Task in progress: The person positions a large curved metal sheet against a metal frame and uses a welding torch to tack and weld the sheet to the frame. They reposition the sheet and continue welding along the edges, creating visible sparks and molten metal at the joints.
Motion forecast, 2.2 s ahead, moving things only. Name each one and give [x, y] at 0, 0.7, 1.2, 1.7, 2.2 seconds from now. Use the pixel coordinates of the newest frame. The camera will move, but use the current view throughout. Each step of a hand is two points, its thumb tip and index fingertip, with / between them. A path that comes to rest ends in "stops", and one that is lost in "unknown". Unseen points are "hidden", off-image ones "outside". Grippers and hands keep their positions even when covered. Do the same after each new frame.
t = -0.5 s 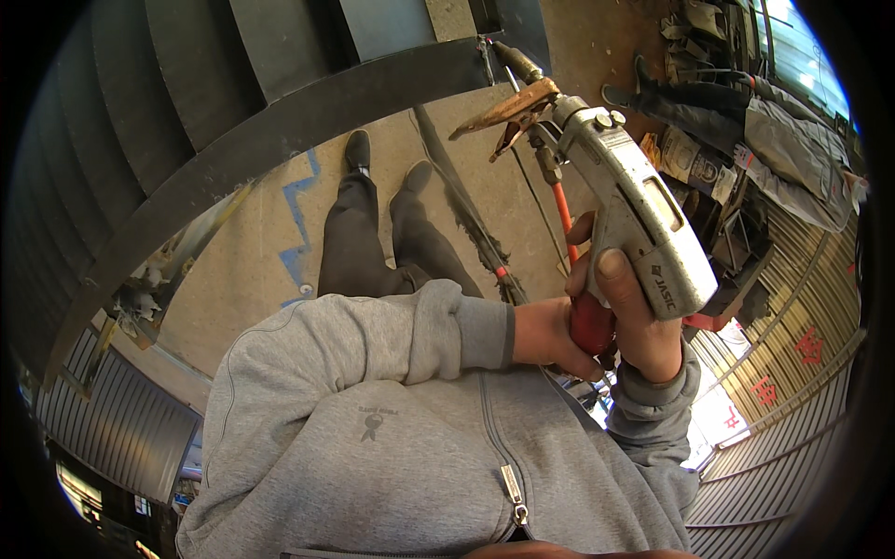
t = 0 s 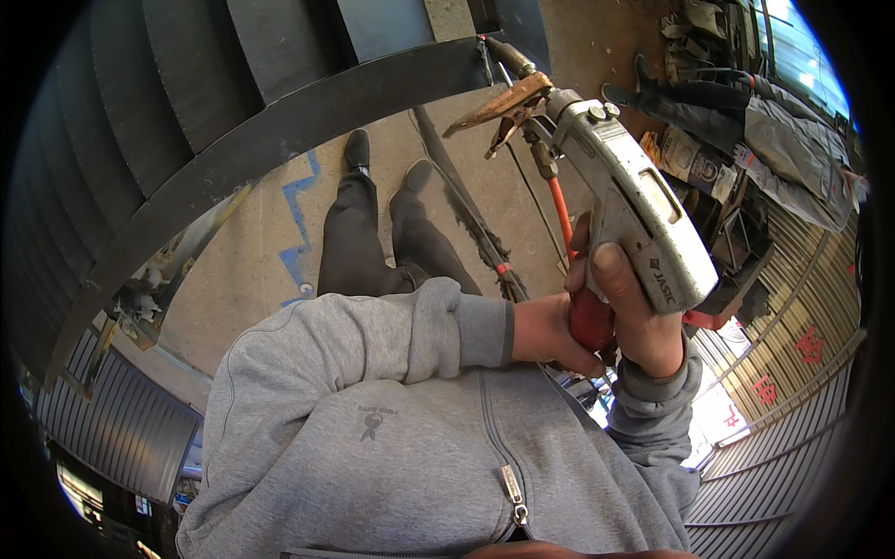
silver handheld welding gun: [621, 184] [618, 192] [616, 210] [686, 255] [748, 132]
left hand: [598, 379]/[611, 356] [595, 383]/[611, 358] [590, 389]/[601, 368] [607, 382]/[616, 357] [693, 239]/[693, 213]
right hand: [597, 257]/[582, 218] [591, 263]/[582, 229] [593, 286]/[581, 234] [644, 344]/[653, 284] [740, 193]/[743, 178]

